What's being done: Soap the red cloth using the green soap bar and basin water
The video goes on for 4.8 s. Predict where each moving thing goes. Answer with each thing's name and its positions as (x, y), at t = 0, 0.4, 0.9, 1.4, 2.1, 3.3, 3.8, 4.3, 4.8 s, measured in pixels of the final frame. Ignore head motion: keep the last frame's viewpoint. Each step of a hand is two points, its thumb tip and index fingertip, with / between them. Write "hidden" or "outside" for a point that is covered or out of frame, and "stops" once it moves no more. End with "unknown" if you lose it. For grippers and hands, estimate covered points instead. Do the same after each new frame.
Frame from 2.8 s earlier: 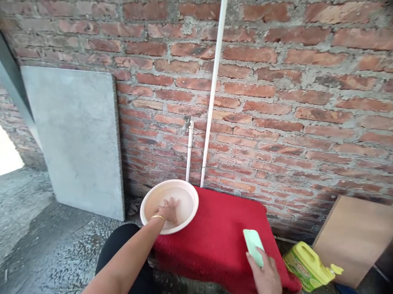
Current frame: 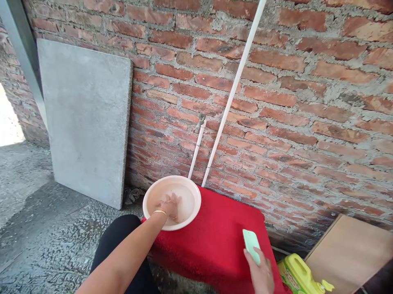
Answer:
green soap bar: (252, 246) (208, 226) (258, 245) (213, 221) (213, 223) (207, 212) (253, 222) (204, 198) (266, 219)
right hand: (242, 247)/(244, 244) (208, 235)/(209, 227) (253, 246)/(256, 245) (213, 230)/(214, 224) (213, 231)/(214, 225) (206, 220)/(207, 214) (248, 222)/(252, 224) (204, 205)/(206, 200) (261, 217)/(263, 220)

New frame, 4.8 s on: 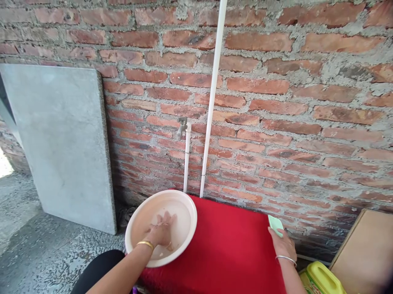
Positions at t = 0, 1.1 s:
green soap bar: (276, 226) (278, 246)
right hand: (270, 225)/(274, 227) (275, 247)/(274, 245)

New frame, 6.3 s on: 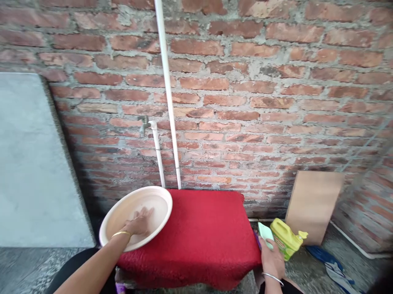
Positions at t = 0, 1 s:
green soap bar: (266, 235) (210, 241)
left hand: (146, 232)/(152, 209) (156, 238)/(157, 208)
right hand: (262, 233)/(264, 239) (206, 247)/(211, 244)

